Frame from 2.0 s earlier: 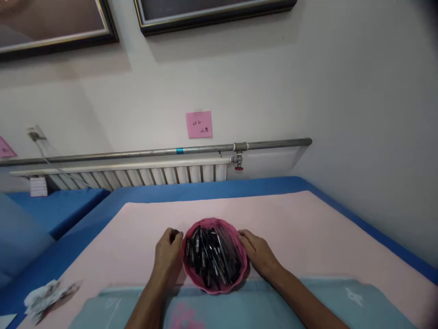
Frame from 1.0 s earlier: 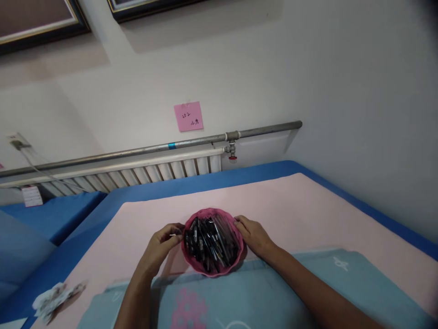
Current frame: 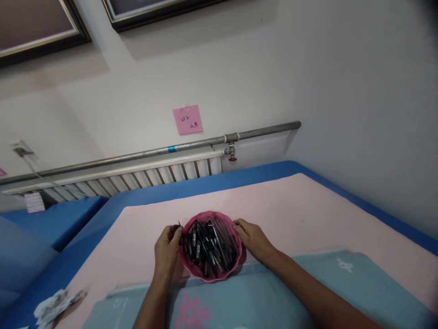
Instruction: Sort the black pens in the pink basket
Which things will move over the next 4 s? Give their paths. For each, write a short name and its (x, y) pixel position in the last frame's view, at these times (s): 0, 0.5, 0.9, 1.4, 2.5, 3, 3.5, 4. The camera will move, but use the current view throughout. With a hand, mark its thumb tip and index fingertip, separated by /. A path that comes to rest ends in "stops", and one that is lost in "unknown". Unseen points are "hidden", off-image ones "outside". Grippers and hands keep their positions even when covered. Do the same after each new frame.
thin pen refill: (180, 227) (177, 226) (177, 228) (173, 227) (167, 224) (167, 225) (168, 225) (181, 226)
black pen with translucent barrel: hidden hidden hidden (211, 234) (204, 230) (196, 233) stops
left hand: (183, 226)/(183, 230) (179, 226)/(177, 225) (177, 227)/(177, 226) (176, 225)/(176, 224) (163, 222)/(158, 221) (163, 222)/(159, 221) (166, 221)/(161, 220) (185, 227)/(186, 226)
right hand: (235, 223)/(230, 227) (230, 225)/(224, 227) (226, 224)/(221, 227) (219, 233)/(218, 237) (214, 236)/(209, 239) (214, 239)/(209, 242) (214, 240)/(208, 244) (211, 242)/(204, 243)

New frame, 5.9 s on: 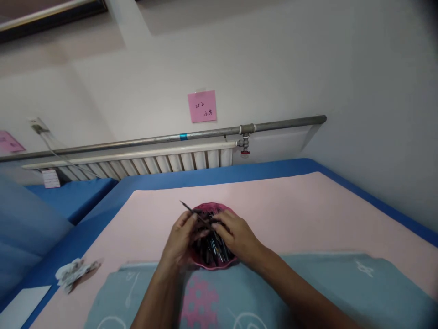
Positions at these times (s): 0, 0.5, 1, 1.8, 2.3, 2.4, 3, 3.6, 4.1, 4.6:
black pen with translucent barrel: (198, 217) (186, 213) (198, 217) (199, 219) (201, 218) (201, 219) (202, 220) (203, 221) (215, 214) (237, 208)
left hand: (199, 214)/(200, 212) (187, 210)/(186, 207) (198, 214)/(194, 212) (201, 214)/(198, 214) (202, 214)/(199, 214) (202, 215)/(200, 214) (203, 216)/(200, 216) (204, 217)/(203, 216) (195, 214)/(197, 215) (184, 220)/(187, 220)
right hand: (214, 227)/(209, 225) (211, 235)/(206, 234) (217, 224)/(211, 219) (218, 223)/(216, 223) (220, 225)/(219, 231) (218, 226)/(218, 229) (218, 229)/(219, 232) (219, 231)/(223, 237) (223, 223)/(219, 225) (241, 216)/(237, 218)

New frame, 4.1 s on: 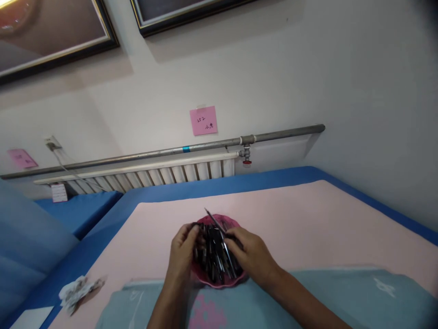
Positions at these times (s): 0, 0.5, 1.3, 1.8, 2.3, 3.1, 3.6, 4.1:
black pen with translucent barrel: (220, 228) (241, 221) (238, 221) (237, 220) (236, 222) (216, 238) (215, 242) (214, 243)
black pen grip tip: hidden hidden hidden hidden (197, 222) (199, 229) (200, 231) (203, 233)
left hand: (199, 227)/(202, 228) (188, 233)/(192, 234) (207, 237)/(208, 228) (211, 239)/(212, 229) (201, 223)/(204, 223) (196, 223)/(198, 228) (198, 225)/(200, 232) (201, 226)/(202, 230)
right hand: (228, 237)/(224, 239) (246, 229)/(242, 231) (243, 231)/(240, 233) (243, 230)/(240, 233) (242, 232)/(237, 234) (233, 247)/(232, 251) (230, 252)/(231, 257) (228, 253)/(227, 259)

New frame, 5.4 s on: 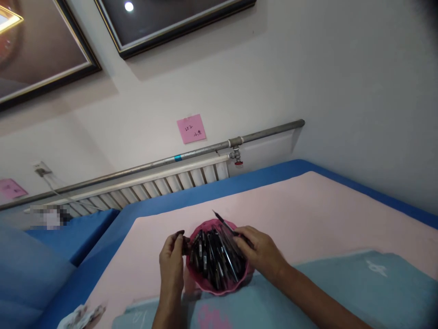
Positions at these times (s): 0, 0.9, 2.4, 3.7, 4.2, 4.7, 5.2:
black pen with translucent barrel: (229, 228) (244, 225) (241, 226) (241, 227) (228, 240) (223, 247) (222, 250)
black pen grip tip: (219, 218) (236, 213) (234, 214) (233, 214) (215, 236) (210, 244) hidden
left hand: (184, 233)/(185, 232) (176, 245)/(181, 241) (221, 254)/(222, 247) (207, 241)/(206, 237) (203, 239)/(201, 233) (204, 242)/(201, 242) (206, 247)/(204, 246)
right hand: (237, 236)/(231, 236) (248, 232)/(246, 236) (247, 233)/(244, 236) (247, 235)/(243, 237) (239, 248)/(234, 247) (238, 252)/(232, 250) (238, 254)/(234, 253)

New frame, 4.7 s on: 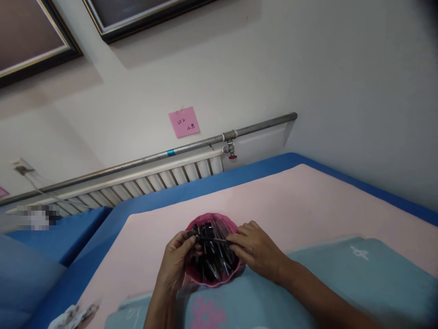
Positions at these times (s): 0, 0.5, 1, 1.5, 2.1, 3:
right hand: (231, 244)/(226, 242) (231, 246)/(227, 245) (230, 249)/(226, 250) stops

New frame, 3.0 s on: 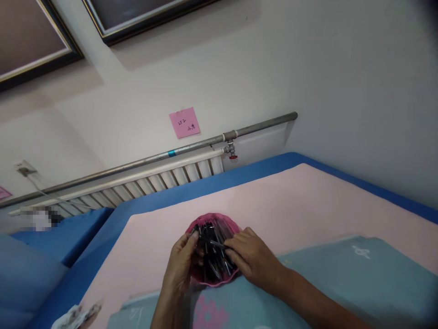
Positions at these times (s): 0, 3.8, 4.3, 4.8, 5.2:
black pen with translucent barrel: (214, 242) (194, 230) (200, 231) (200, 240) (211, 240)
black pen cap: (201, 235) (179, 233) (182, 232) (186, 235) (196, 235)
left hand: (199, 232)/(198, 241) (175, 230)/(175, 235) (176, 228)/(176, 234) (184, 230)/(183, 234) (195, 231)/(194, 237)

